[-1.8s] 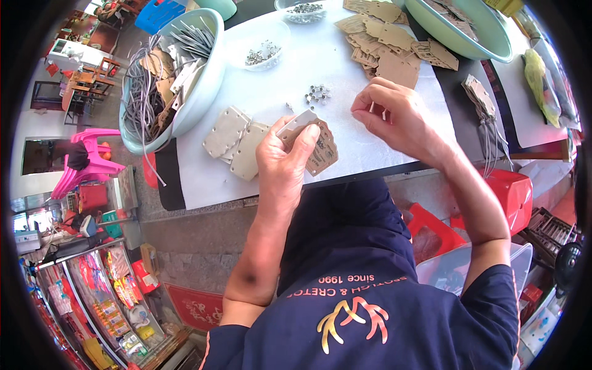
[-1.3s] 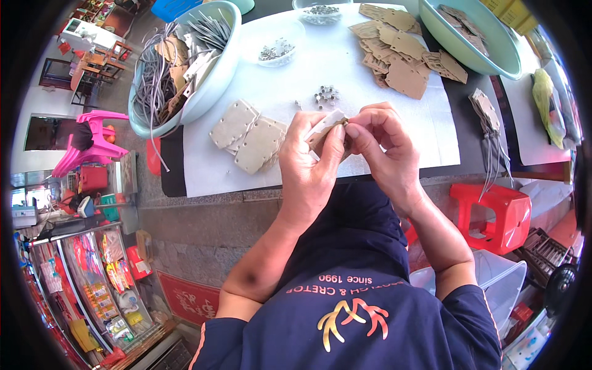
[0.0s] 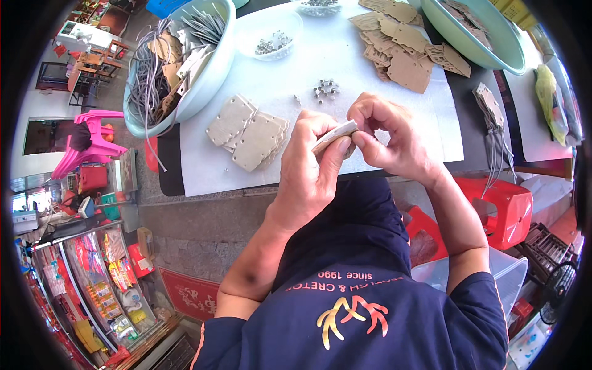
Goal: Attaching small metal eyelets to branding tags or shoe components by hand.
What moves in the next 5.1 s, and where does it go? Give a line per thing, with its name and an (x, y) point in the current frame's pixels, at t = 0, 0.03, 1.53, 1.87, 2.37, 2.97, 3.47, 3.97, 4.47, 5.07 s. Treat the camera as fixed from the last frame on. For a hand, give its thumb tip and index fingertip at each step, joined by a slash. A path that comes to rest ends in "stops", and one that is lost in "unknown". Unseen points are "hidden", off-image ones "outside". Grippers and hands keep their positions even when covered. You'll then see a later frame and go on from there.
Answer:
brown printed tag with grey backing: (335, 139) (335, 138) (292, 133) (293, 133) (290, 142) (272, 152) (264, 155) (266, 154) (273, 149) (285, 145)
small metal rivet: hidden hidden (299, 108) (295, 107) (288, 115) (265, 129) (259, 131) (263, 129) (277, 128) (293, 124)
left hand: (347, 140)/(337, 130) (347, 140)/(337, 130) (312, 131)/(314, 119) (303, 130)/(308, 119) (298, 139)/(306, 123) (281, 147)/(285, 138) (276, 149)/(276, 140) (278, 150)/(279, 137) (291, 150)/(292, 139) (304, 150)/(301, 129)
right hand: (353, 137)/(358, 126) (352, 137)/(357, 126) (329, 138)/(323, 145) (326, 137)/(322, 141) (324, 139)/(318, 148) (303, 151)/(305, 154) (314, 92)/(313, 87) (302, 105)/(311, 98) (306, 102)/(314, 96) (313, 129)/(315, 136)

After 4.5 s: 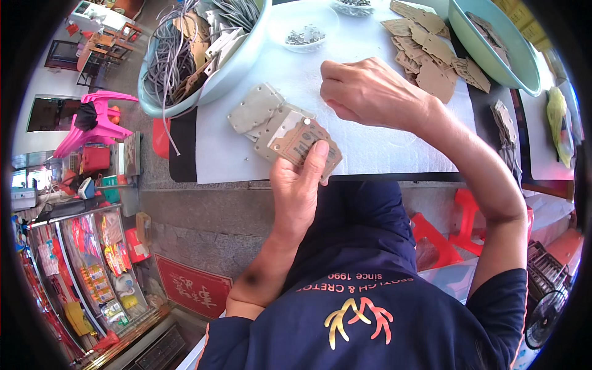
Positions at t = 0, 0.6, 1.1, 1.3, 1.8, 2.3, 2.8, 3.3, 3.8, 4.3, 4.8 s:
brown printed tag with grey backing: (302, 142) (316, 139) (319, 138) (321, 137) (326, 131) (322, 126) (313, 134) (301, 134) (303, 132) (307, 125) (320, 115)
small metal rivet: (307, 121) (327, 119) (330, 119) (331, 117) (331, 112) (333, 108) (319, 115) (309, 112) (310, 110) (314, 102) (329, 94)
left hand: (321, 145)/(321, 134) (337, 146)/(334, 124) (341, 148)/(338, 126) (343, 146)/(340, 124) (344, 140)/(341, 119) (343, 131)/(341, 115) (327, 136)/(327, 119) (319, 135)/(317, 117) (319, 135)/(318, 116) (322, 126)/(319, 106) (334, 121)/(332, 100)
right hand: (336, 99)/(345, 94) (348, 126)/(346, 133) (353, 132)/(349, 137) (354, 132)/(351, 139) (360, 126)/(353, 138) (355, 135)/(350, 129) (350, 131)/(349, 127) (369, 102)/(368, 98) (351, 98)/(359, 93) (373, 128)/(375, 121) (355, 127)/(359, 124)

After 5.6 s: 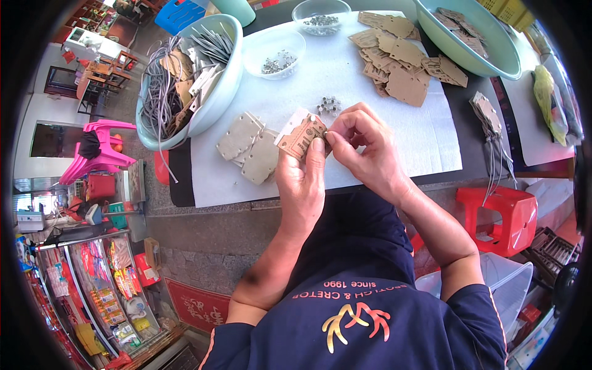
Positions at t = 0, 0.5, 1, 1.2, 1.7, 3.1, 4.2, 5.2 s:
brown printed tag with grey backing: (302, 135) (302, 138) (305, 138) (306, 138) (308, 142) (298, 134) (281, 152) (263, 152)
small metal rivet: (312, 118) (313, 121) (316, 121) (319, 122) (320, 126) (299, 112) (274, 130) (249, 135)
small metal rivet: (325, 134) (324, 134) (329, 134) (330, 136) hidden (318, 129) hidden (272, 140)
left hand: (316, 140)/(318, 125) (314, 144)/(314, 130) (320, 145)/(318, 126) (321, 146)/(320, 130) (322, 150)/(325, 134) (313, 139)/(317, 123) (291, 142)/(289, 133) (279, 159)/(286, 151)
right hand: (331, 138)/(337, 134) (330, 137)/(328, 130) (338, 138)/(332, 133) (335, 139)/(334, 134) (330, 140)/(328, 139) (328, 132)/(322, 136) (317, 161)/(319, 166) (304, 108)/(307, 103)

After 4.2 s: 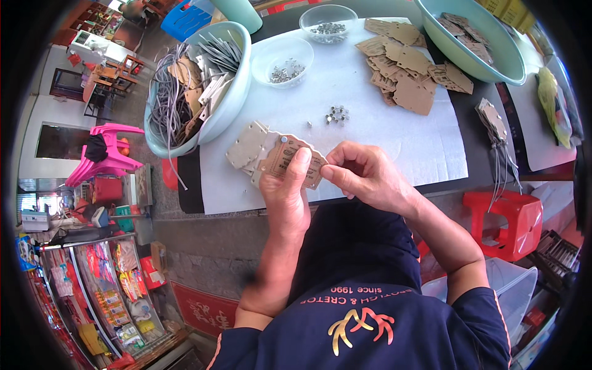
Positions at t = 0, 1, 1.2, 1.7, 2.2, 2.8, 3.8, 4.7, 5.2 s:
brown printed tag with grey backing: (291, 162) (273, 161) (274, 161) (275, 160) (276, 159) (276, 159) (284, 142) stops
small metal rivet: (284, 140) (259, 144) (260, 144) (261, 144) (262, 143) (261, 141) (267, 123) stops
small metal rivet: hidden (281, 149) (283, 149) (284, 149) (285, 147) (284, 146) (294, 129) stops
left hand: (301, 152)/(299, 142) (289, 168)/(295, 160) (289, 168)/(297, 160) (290, 168)/(299, 160) (292, 168)/(300, 160) (291, 166)/(300, 160) (303, 153)/(305, 136) (301, 152)/(307, 143) (302, 152)/(308, 143)
right hand: (327, 170)/(328, 175) (313, 117)/(316, 111) (314, 118)/(320, 113) (331, 108)/(337, 105) (320, 103)/(325, 100) (323, 98)/(328, 97) (321, 145)/(319, 154) (322, 142)/(319, 156) (326, 139)/(317, 153)

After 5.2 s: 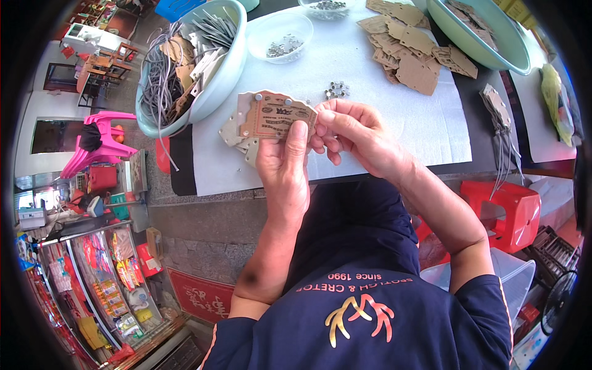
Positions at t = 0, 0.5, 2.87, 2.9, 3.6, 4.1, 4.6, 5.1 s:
brown printed tag with grey backing: (278, 116) (277, 114) (283, 142) (284, 143) (279, 142) (278, 143) (287, 119) (300, 118)
small metal rivet: (258, 97) (258, 94) (271, 127) (271, 128) (261, 129) (260, 129) (265, 101) (279, 97)
small metal rivet: (288, 102) (288, 98) (297, 130) (297, 131) (285, 129) (286, 129) (292, 102) (308, 99)
left hand: (299, 126)/(306, 118) (299, 123)/(295, 106) (308, 153)/(315, 144) (307, 152)/(315, 144) (303, 150)/(307, 144) (304, 152)/(310, 150) (310, 122)/(322, 125) (323, 123)/(335, 124)
right hand: (325, 113)/(315, 128) (326, 118)/(313, 125) (325, 140)/(321, 140) (325, 140)/(321, 140) (321, 97)/(321, 92) (315, 99)/(322, 94) (350, 117)/(346, 124) (363, 119)/(351, 131)

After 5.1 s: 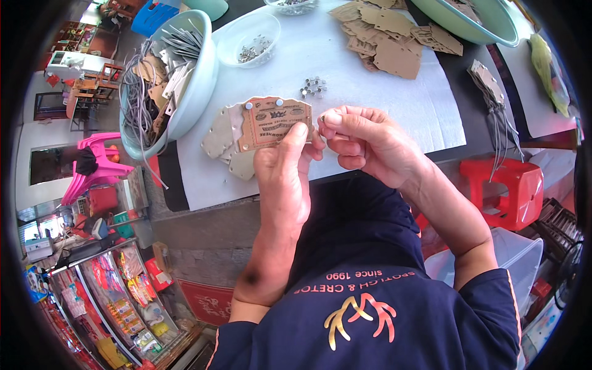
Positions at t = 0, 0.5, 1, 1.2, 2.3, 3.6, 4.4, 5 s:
brown printed tag with grey backing: (274, 123) (271, 125) (272, 123) (274, 123) (287, 127) (294, 131) (285, 121) outside
small metal rivet: (249, 105) (247, 108) (250, 107) (254, 106) (275, 110) (283, 115) (268, 100) hidden
small metal rivet: (279, 102) (276, 106) (278, 105) (281, 104) (301, 107) (310, 112) (298, 102) hidden
left hand: (298, 126)/(311, 124) (295, 128)/(300, 121) (296, 128)/(301, 121) (297, 127)/(304, 123) (311, 128)/(316, 119) (319, 133)/(316, 116) (313, 132)/(316, 116) (313, 141)/(309, 132)
right hand: (338, 115)/(328, 129) (374, 119)/(375, 114) (373, 113)/(374, 107) (372, 117)/(375, 111) (327, 129)/(331, 125) (334, 132)/(336, 128) (342, 95)/(325, 107) (413, 26)/(397, 31)

